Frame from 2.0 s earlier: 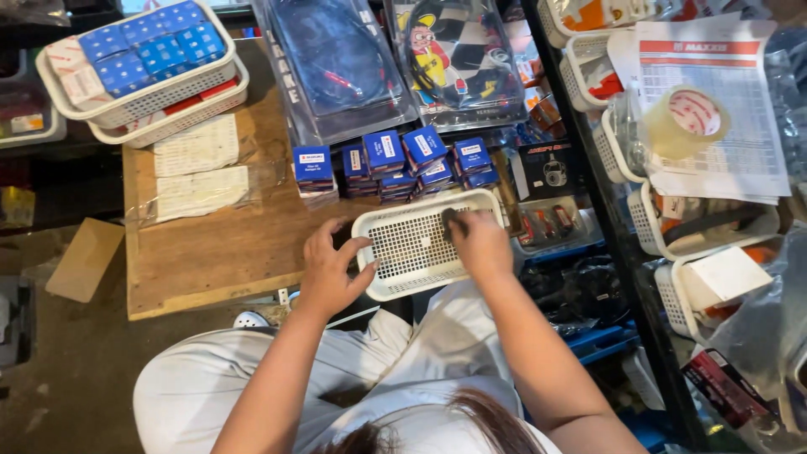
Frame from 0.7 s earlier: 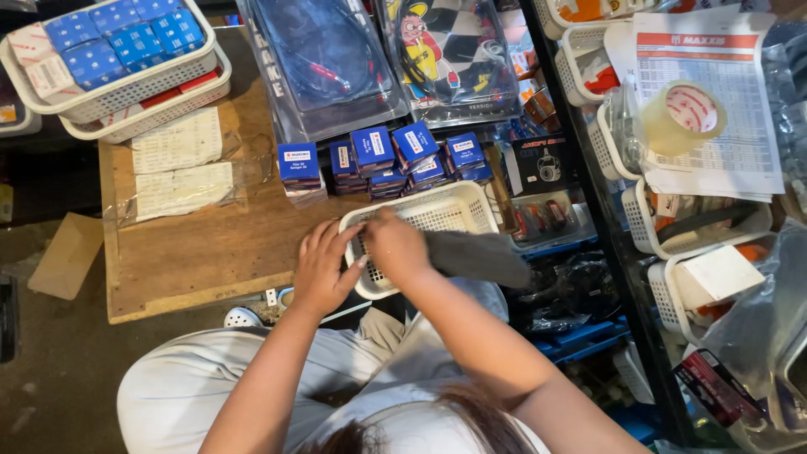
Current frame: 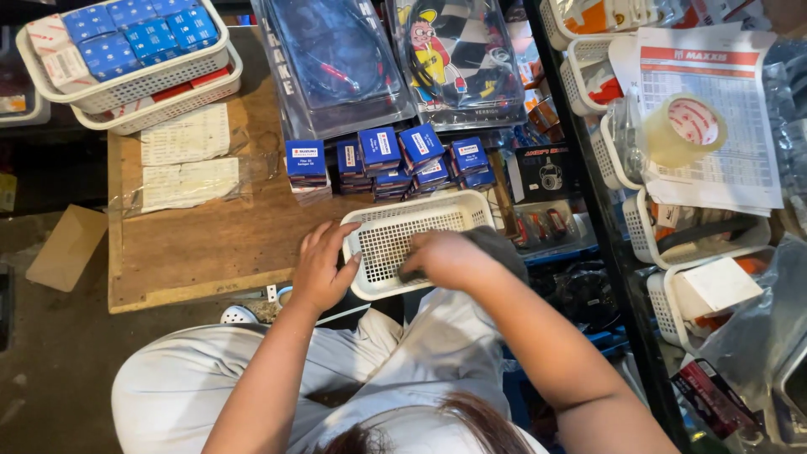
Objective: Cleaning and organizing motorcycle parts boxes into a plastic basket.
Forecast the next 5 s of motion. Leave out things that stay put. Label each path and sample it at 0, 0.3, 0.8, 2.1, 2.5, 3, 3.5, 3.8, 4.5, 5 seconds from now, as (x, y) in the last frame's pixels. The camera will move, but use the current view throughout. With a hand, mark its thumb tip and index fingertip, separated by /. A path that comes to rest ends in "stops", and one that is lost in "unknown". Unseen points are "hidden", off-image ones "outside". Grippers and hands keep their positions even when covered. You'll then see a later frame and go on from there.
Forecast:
white perforated plastic basket: (416, 243) (417, 244) (417, 244) (417, 247) (417, 251) (412, 237) (419, 238) (423, 239) (278, 272) (242, 261)
dark gray cleaning cloth: (489, 250) (480, 245) (501, 246) (477, 251) (454, 266) (449, 219) (409, 229) (373, 242) (469, 223) (466, 222)
left hand: (359, 259)/(355, 224) (362, 259)/(358, 222) (363, 261)/(358, 223) (364, 262)/(359, 228) (364, 267)/(360, 228) (369, 266)/(351, 242) (372, 261)/(355, 236) (366, 266)/(356, 233) (208, 310)/(205, 270) (208, 323)/(184, 317)
right hand: (426, 262)/(409, 274) (458, 249)/(452, 253) (457, 227)/(463, 210) (458, 232)/(461, 231) (415, 241)/(419, 239) (459, 258)/(462, 222) (414, 254)/(422, 237) (384, 260)/(381, 243) (501, 209)/(504, 202) (497, 209)/(504, 200)

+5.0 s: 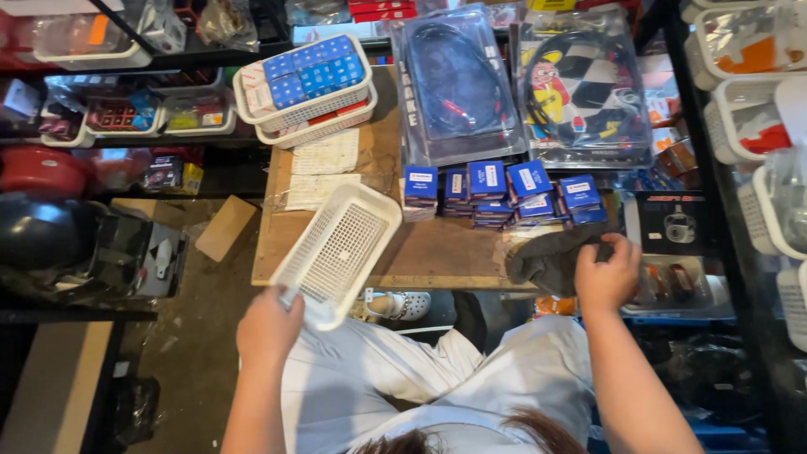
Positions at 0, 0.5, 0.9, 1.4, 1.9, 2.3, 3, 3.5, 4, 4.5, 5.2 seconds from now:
white perforated plastic basket: (337, 255) (365, 235) stops
stack of blue Suzuki boxes: (420, 184) (420, 184) (420, 184) (419, 190) (330, 200) (342, 200) stops
stack of blue Suzuki boxes: (487, 178) (487, 178) (487, 178) (487, 178) (487, 178) (487, 178) (487, 178) (487, 178) (482, 179) (347, 172) (352, 197)
white box with red print: hidden hidden hidden hidden (415, 193) (415, 193) (406, 189) (454, 246) (448, 249) stops
left hand: (301, 300)/(286, 291) (368, 323)/(359, 302) (371, 289)/(366, 259) (420, 211)/(403, 176) (339, 215)/(323, 184) (355, 218)/(334, 174) (410, 213)/(394, 170) (452, 275)/(448, 224) (492, 208)/(499, 158) (371, 171)/(346, 148) (362, 214)/(339, 160)

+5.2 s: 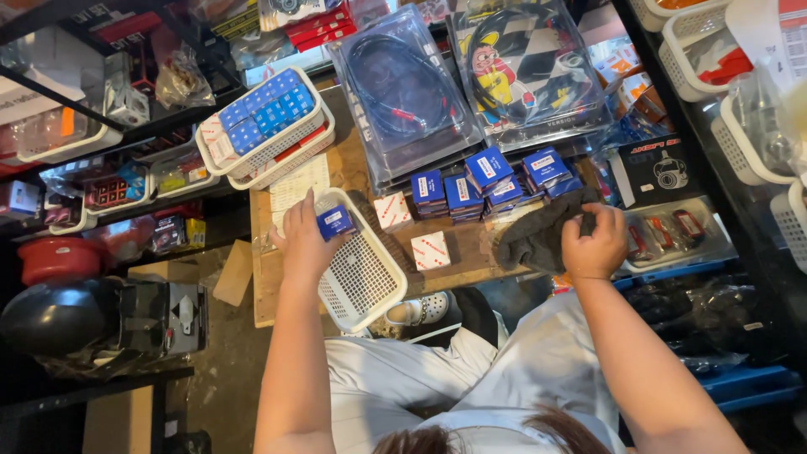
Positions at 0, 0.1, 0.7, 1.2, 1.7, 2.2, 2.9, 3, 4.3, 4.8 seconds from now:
stack of blue Suzuki boxes: (427, 188) (427, 188) (427, 188) (427, 188) (431, 194) (339, 225) (352, 237) stops
left hand: (348, 237)/(313, 192) (343, 232)/(313, 196) (351, 232)/(311, 195) (376, 212)/(341, 181) (428, 217)/(418, 178) (338, 244)/(333, 212) (368, 264)/(325, 212) (367, 259)/(323, 205) unknown

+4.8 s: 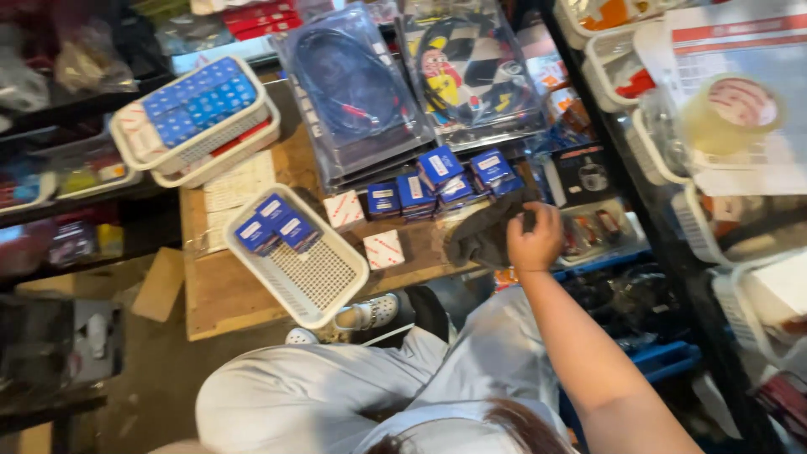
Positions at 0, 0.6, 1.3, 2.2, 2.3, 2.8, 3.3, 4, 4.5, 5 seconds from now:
stack of blue Suzuki boxes: (255, 235) (255, 235) (254, 240) (291, 229) stops
stack of blue Suzuki boxes: (295, 230) (295, 230) (295, 230) (314, 249) stops
white box with red print: (343, 209) (343, 209) (343, 209) (343, 209) (343, 209) (346, 210) (232, 238) (252, 232) (254, 232) (247, 232)
left hand: (235, 415)/(199, 361) (396, 285)/(381, 226) (273, 257)/(235, 232) (332, 264)/(304, 220) (334, 245)/(306, 206) (352, 228)/(323, 205) (253, 250)/(221, 220) (274, 251)/(231, 216) (278, 257)/(228, 208) (394, 273)/(381, 233)

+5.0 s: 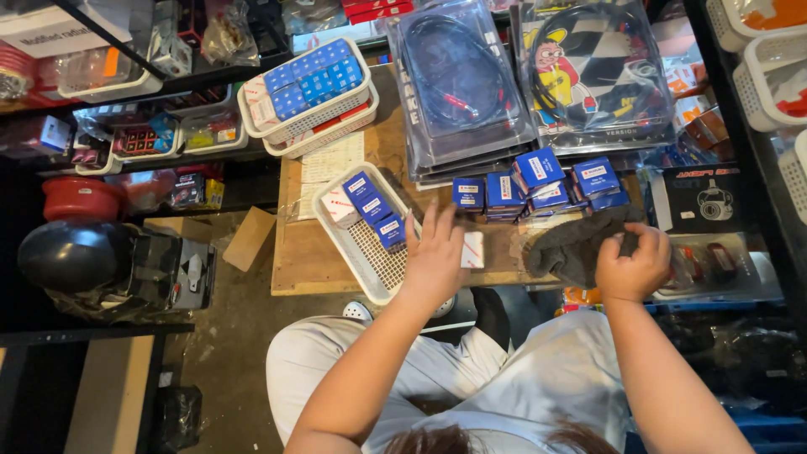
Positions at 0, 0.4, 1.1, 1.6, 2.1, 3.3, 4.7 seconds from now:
stack of blue Suzuki boxes: (540, 168) (540, 168) (540, 168) (540, 168) (540, 168) (349, 267) (367, 254)
white box with red print: (470, 250) (360, 212) (352, 231) (355, 228) (348, 227) stops
left hand: (465, 267)/(459, 225) (360, 242)/(348, 190) (360, 252)/(338, 203) (366, 253)/(334, 192) (467, 213)/(448, 151) (350, 285)/(356, 252) (384, 270)/(342, 206)

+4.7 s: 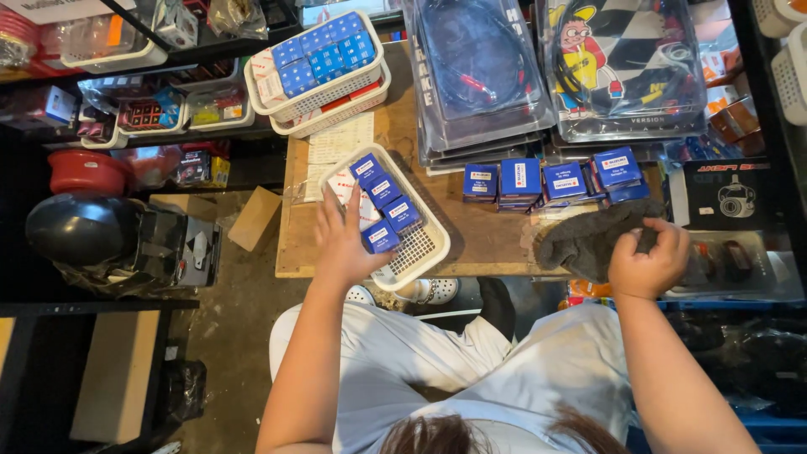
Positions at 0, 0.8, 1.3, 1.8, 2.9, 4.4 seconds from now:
stack of blue Suzuki boxes: (380, 237) (378, 236) (379, 235) hidden hidden (393, 227)
stack of blue Suzuki boxes: (520, 178) (520, 178) (526, 176) (377, 241) (405, 257) (426, 228)
left hand: (396, 254)/(355, 187) (401, 250)/(348, 183) (527, 199)/(525, 149) (379, 266)/(392, 224) (373, 266)/(411, 238) (395, 239)/(397, 215)

